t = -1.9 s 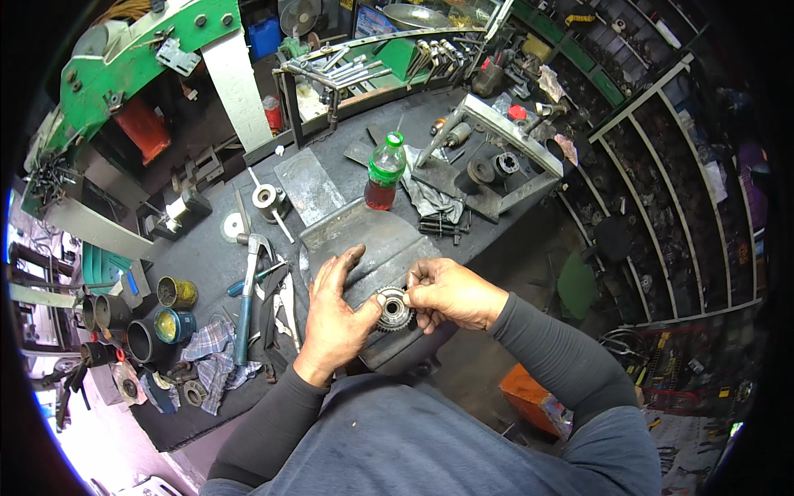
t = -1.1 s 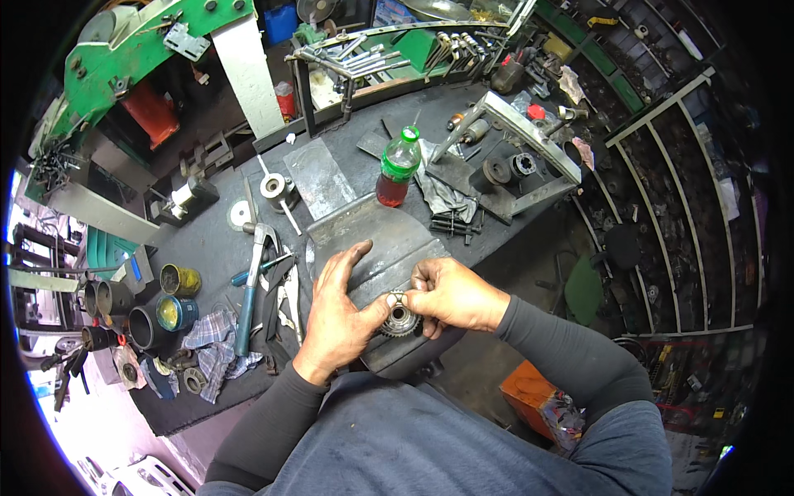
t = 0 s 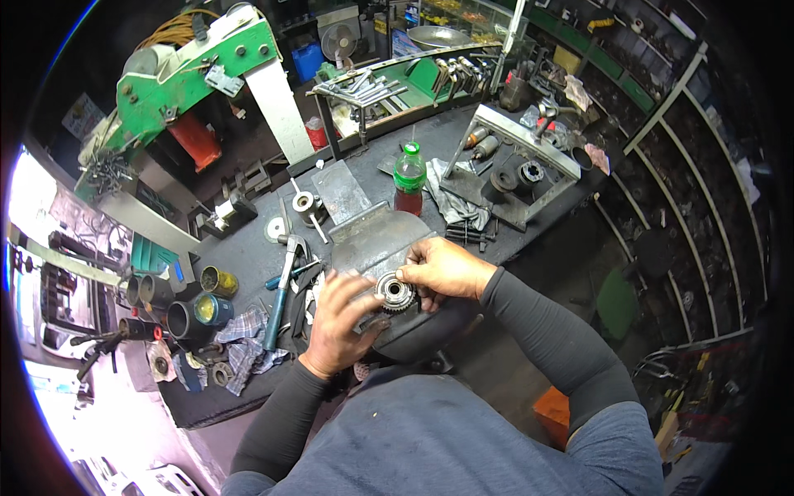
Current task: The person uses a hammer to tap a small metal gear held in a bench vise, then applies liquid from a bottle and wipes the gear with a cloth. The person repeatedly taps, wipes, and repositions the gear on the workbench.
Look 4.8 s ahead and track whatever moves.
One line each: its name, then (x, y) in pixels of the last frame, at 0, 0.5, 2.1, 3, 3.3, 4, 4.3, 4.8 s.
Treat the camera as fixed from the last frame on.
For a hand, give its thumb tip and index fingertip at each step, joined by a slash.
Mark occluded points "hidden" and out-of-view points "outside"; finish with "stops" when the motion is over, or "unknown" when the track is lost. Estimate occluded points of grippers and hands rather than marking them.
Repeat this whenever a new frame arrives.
left hand: (384, 321)/(377, 288) (366, 303)/(372, 292) (335, 317)/(320, 283) (386, 300)/(359, 247) (390, 303)/(358, 247) (379, 302)/(352, 247) (323, 331)/(290, 293) (282, 388)/(264, 372)
right hand: (396, 271)/(409, 281) (393, 260)/(394, 269) (432, 284)/(424, 276) (406, 291)/(410, 279) (402, 301)/(409, 279) (406, 303)/(397, 271) (410, 299)/(390, 276) (419, 295)/(412, 257)

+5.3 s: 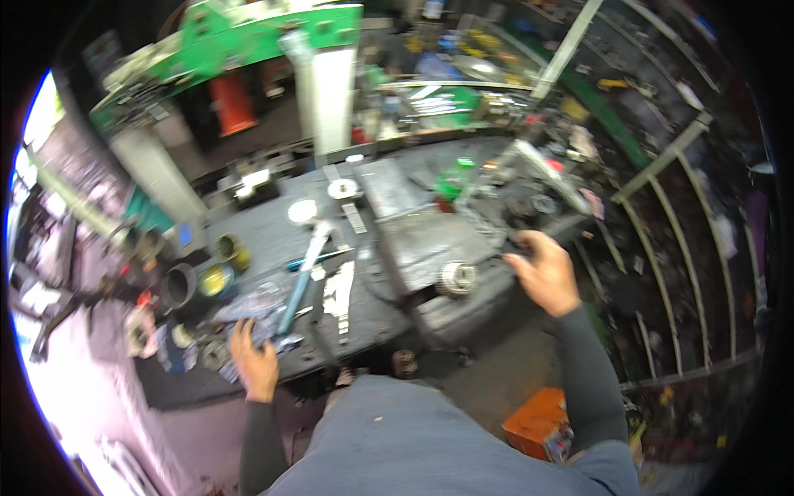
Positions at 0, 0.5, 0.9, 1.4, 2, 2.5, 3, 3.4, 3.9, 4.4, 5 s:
blue plaid cloth: (252, 316) (256, 320) (275, 254) (469, 275) (435, 262) (383, 202) (507, 211) (458, 267) (485, 261) (544, 231) (307, 277)
left hand: (265, 343)/(249, 321) (260, 333)/(253, 323) (253, 256)/(253, 245) (465, 275)/(455, 273) (451, 266)/(451, 254) (367, 166)/(387, 178) (326, 245)/(318, 206) (324, 330)/(305, 299) (304, 338)/(290, 312) (297, 351)/(285, 327) (316, 299)/(332, 279)
right hand: (510, 261)/(520, 241) (494, 293)/(506, 251) (500, 250)/(514, 213) (553, 247)/(555, 227) (539, 259)/(545, 238) (488, 251)/(495, 209) (536, 202)/(535, 194) (454, 279)/(452, 264) (476, 246)/(483, 232) (545, 222)/(539, 218) (343, 373)/(337, 314)

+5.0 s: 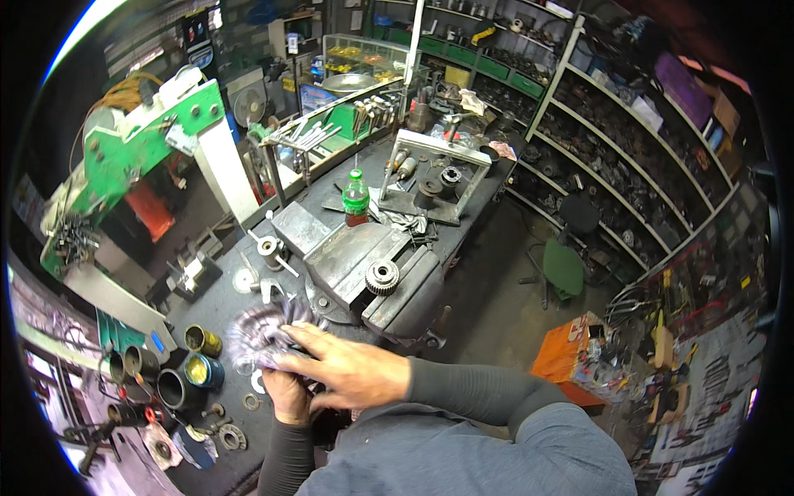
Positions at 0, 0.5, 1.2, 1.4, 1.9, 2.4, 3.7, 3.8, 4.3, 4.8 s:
small metal gear: (382, 277) (382, 277) (382, 277) (382, 277) (370, 284) (375, 283) (338, 290) (325, 319) (324, 455) (288, 454)
steel vise handle: (434, 339) (434, 339) (430, 329) (418, 342) (425, 332) (466, 307) (433, 340) stops
left hand: (274, 348)/(282, 326) (362, 303)/(342, 278) (376, 285)/(365, 284) (330, 307)/(290, 298) (371, 307)/(326, 277) (371, 307)/(332, 276) (330, 303)/(311, 267) (309, 332)/(299, 295) (313, 455)/(303, 443) (308, 450)/(280, 442)
right hand: (319, 399)/(285, 351) (450, 315)/(448, 327) (433, 305)/(425, 320) (434, 305)/(420, 323) (454, 284)/(451, 295) (495, 281)/(483, 280) (497, 376)/(507, 372) (496, 389)/(507, 383) (446, 374)/(445, 364) (421, 388)/(423, 376)

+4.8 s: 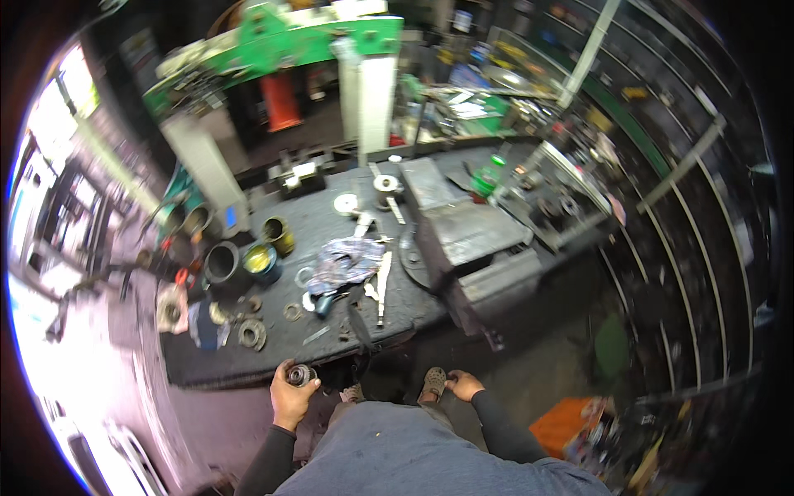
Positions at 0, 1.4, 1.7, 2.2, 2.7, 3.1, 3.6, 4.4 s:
left hand: (319, 381)/(296, 361) (575, 193)/(576, 185) (632, 262)/(636, 247) (608, 209)/(606, 191) (571, 153)/(572, 136) (571, 145)/(568, 128) (588, 186)/(583, 171) (562, 138)/(557, 137)
right hand: (445, 383)/(452, 374) (535, 424)/(534, 428) (579, 393)/(572, 401) (619, 351)/(616, 359) (635, 306)/(633, 312) (636, 301)/(633, 306) (625, 291)/(622, 293) (631, 280)/(629, 279)

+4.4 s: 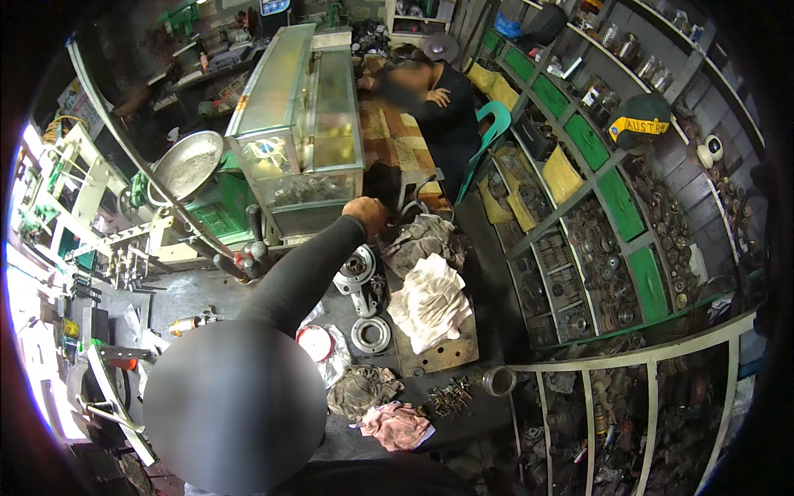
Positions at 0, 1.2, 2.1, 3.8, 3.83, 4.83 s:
left hand: (377, 227)/(373, 221) (336, 193)/(340, 185) (354, 284)/(355, 274) (358, 289)/(357, 282) (365, 301)/(363, 291) (344, 265)/(354, 251)
right hand: (480, 470)/(488, 461) (450, 484)/(458, 482) (450, 491)/(455, 487) (458, 486)/(459, 482) (458, 485)/(459, 481) (465, 480)/(467, 473)

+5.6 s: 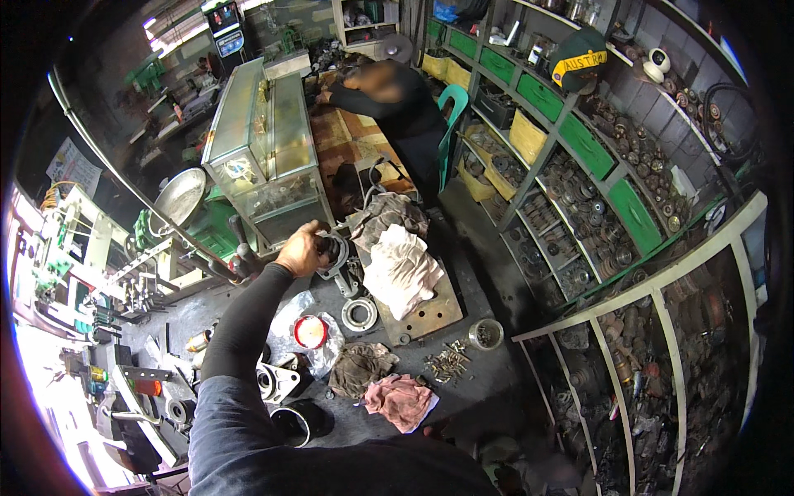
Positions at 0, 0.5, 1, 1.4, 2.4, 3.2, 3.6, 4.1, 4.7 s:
small metal gear: (325, 247) (344, 282) (414, 388) (391, 451) outside (190, 469) (191, 439) (198, 445) (199, 448)
flat dark metal bar: hidden hidden hidden hidden hidden hidden hidden (175, 330) (128, 350)
left hand: (326, 257)/(328, 242) (322, 278)/(344, 271) (393, 388)/(402, 380) (375, 451)/(384, 434) outside (198, 472)/(184, 460) (198, 447)/(184, 431) (198, 453)/(191, 441) (204, 455)/(193, 437)
right hand: (493, 468)/(495, 460) (482, 457)/(484, 452) (417, 406)/(429, 373) (412, 460)/(392, 452) outside (183, 468)/(180, 444) (171, 345)/(174, 327) (170, 331)/(178, 312) (128, 354)/(121, 339)

